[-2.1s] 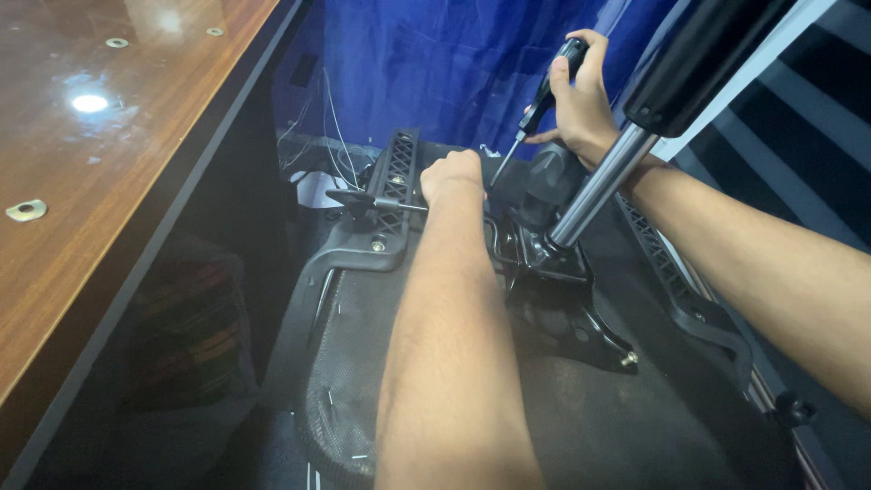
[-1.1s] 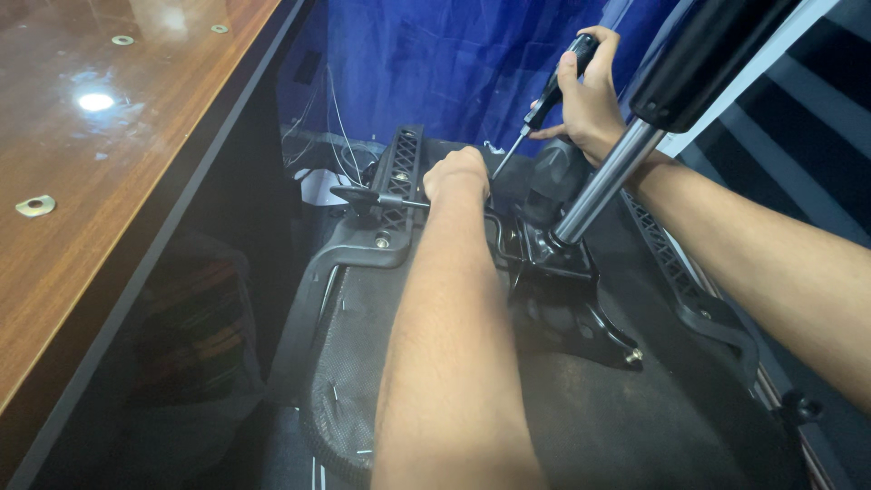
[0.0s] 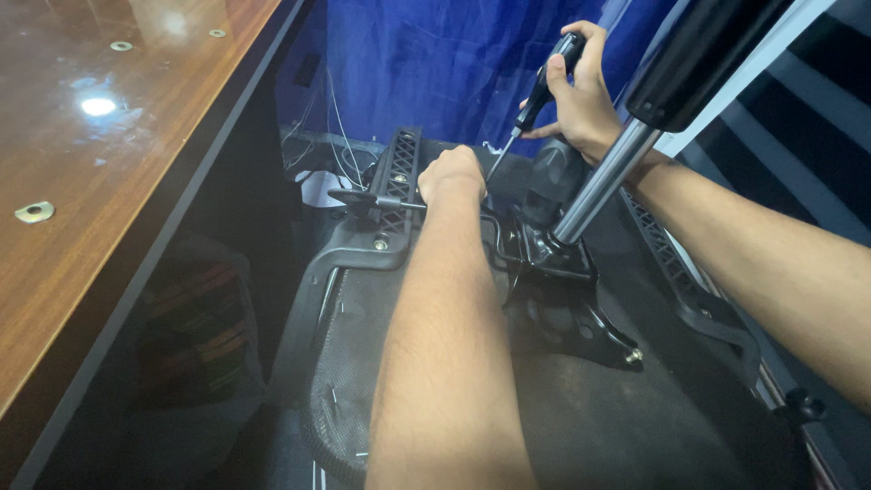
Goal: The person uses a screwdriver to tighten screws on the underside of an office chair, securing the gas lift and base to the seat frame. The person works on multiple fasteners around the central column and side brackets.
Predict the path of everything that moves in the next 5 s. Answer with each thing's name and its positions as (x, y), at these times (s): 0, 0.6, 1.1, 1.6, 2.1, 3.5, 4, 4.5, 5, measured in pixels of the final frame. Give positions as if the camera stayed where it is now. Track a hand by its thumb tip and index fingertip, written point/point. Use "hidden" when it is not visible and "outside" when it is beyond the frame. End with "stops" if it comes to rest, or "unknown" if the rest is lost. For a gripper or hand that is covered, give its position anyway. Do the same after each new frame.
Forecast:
right hand: (551, 58)/(562, 30) (524, 67)/(551, 20) (528, 64)/(542, 22) (521, 62)/(551, 41) (540, 66)/(549, 36) (528, 74)/(550, 30) (532, 62)/(549, 25) (525, 67)/(556, 32) (528, 53)/(543, 30)

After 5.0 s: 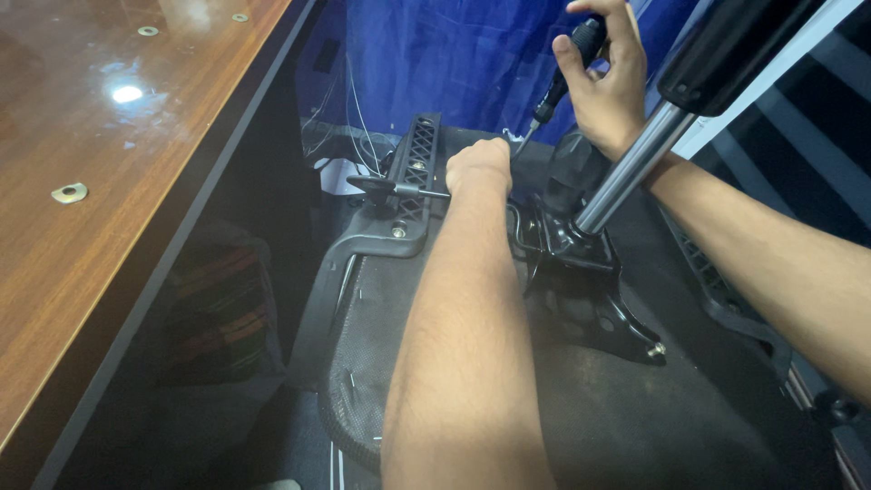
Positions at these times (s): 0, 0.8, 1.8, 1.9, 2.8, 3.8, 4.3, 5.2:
right hand: (553, 35)/(569, 10) (577, 39)/(575, 19) (558, 55)/(561, 16) (543, 53)/(566, 11) (552, 49)/(561, 11) (574, 37)/(591, 10) (564, 40)/(583, 16) (582, 43)/(595, 23)

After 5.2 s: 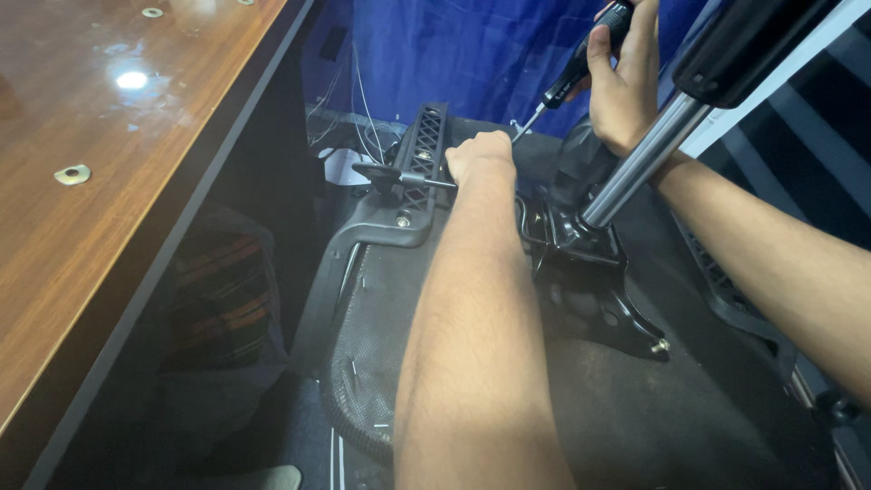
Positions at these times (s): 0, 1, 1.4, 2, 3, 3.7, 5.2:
right hand: (596, 31)/(610, 10) (596, 20)/(619, 1) (591, 22)/(605, 16) (589, 31)/(601, 8) (587, 43)/outside (575, 30)/outside (581, 47)/outside

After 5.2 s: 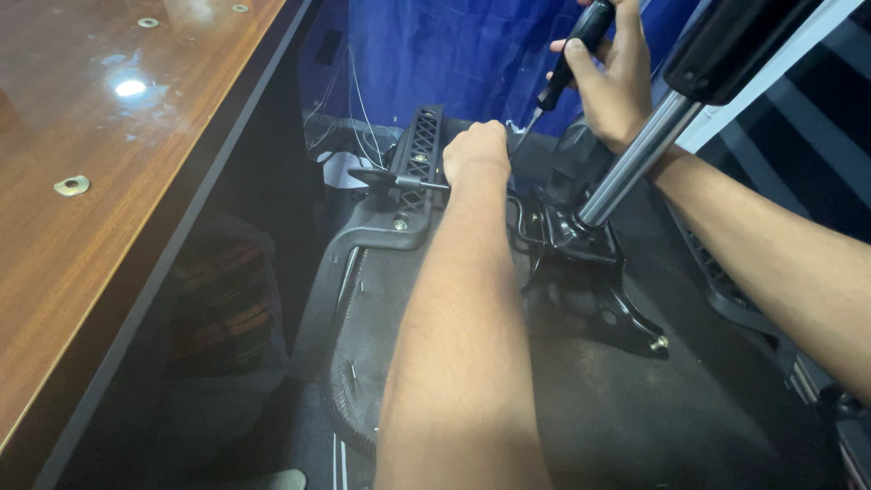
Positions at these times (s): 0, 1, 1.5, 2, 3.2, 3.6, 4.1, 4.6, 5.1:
left hand: (492, 154)/(495, 143) (490, 163)/(491, 146) (496, 165)/(492, 145) (488, 155)/(490, 145) (486, 154)/(488, 150) (510, 166)/(494, 149) (485, 157)/(487, 148) (495, 160)/(488, 145) (488, 162)/(487, 148)
right hand: (574, 48)/outside (575, 40)/outside (567, 44)/outside (573, 37)/outside (554, 46)/(588, 7) (565, 49)/(588, 10) (538, 61)/(580, 14) (548, 55)/(592, 28) (577, 42)/(618, 20)

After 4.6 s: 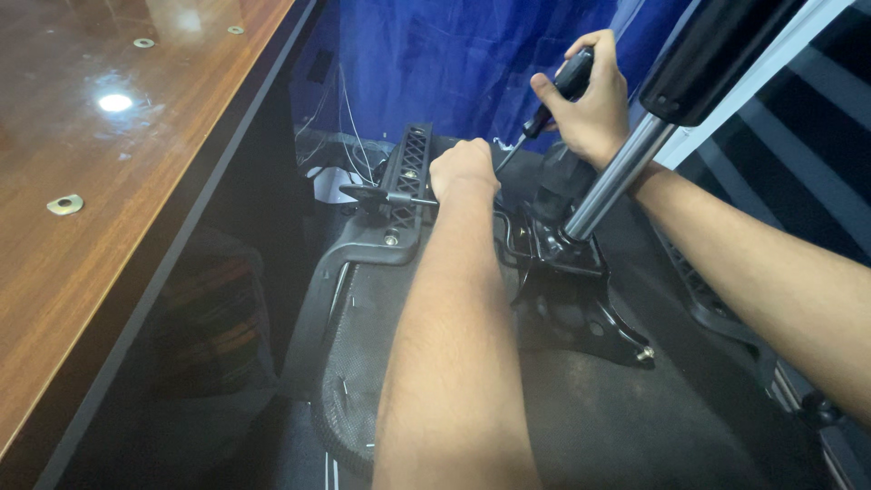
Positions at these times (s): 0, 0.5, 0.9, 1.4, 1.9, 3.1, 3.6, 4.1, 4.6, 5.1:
black-handled screwdriver: (543, 114) (554, 114) (562, 111) (549, 112) (557, 112) (557, 131) (551, 128) (529, 146) (537, 148) (537, 154)
left hand: (485, 177)/(477, 163) (478, 179)/(477, 165) (478, 178)/(477, 166) (496, 190)/(478, 172) (479, 180)/(472, 162) (469, 177)/(467, 160) (478, 174)/(468, 162) (472, 179)/(468, 164) (482, 169)/(464, 163) (481, 170)/(464, 169)
right hand: (533, 79)/(573, 54) (560, 66)/(597, 47) (578, 67)/(612, 43) (559, 76)/(584, 54) (587, 65)/(606, 49) (578, 86)/(608, 76) (572, 92)/(578, 118) (557, 111)/(540, 132) (572, 115)/(546, 144) (573, 113)/(574, 141)

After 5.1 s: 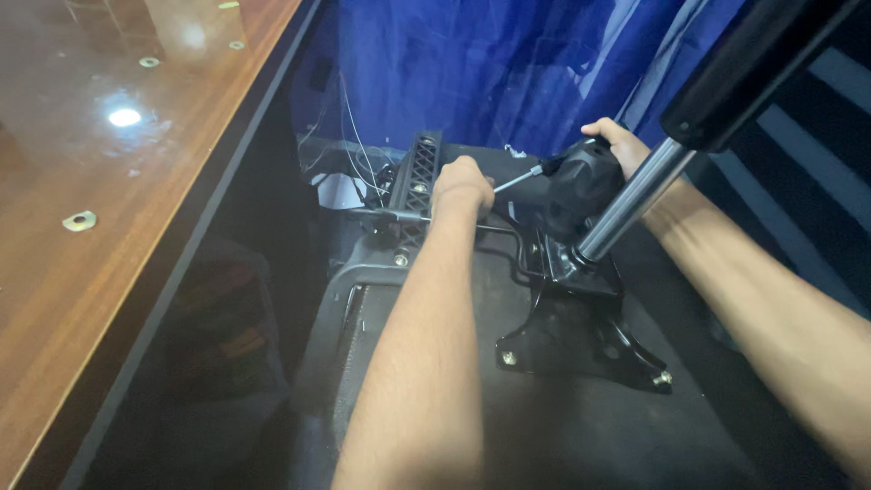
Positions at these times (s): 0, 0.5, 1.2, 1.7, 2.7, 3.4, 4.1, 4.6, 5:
black-handled screwdriver: (550, 166) (562, 144) (521, 128) (506, 147) (438, 180) (424, 197) (427, 185) (434, 184) (448, 197)
left hand: (492, 182)/(475, 181) (480, 187)/(475, 178) (477, 146)/(465, 169) (467, 102)/(477, 121) (450, 149)/(405, 128) (422, 189)/(401, 173) (426, 175)/(401, 161) (433, 168)/(411, 155) (448, 181)/(421, 176)
right hand: (587, 124)/(587, 153) (599, 103)/(574, 134) (545, 62)/(518, 81) (504, 121)/(497, 105) (715, 80)/(657, 138) (772, 214)/(676, 231) (741, 240)/(668, 256) (725, 236)/(656, 255) (717, 235)/(651, 258)

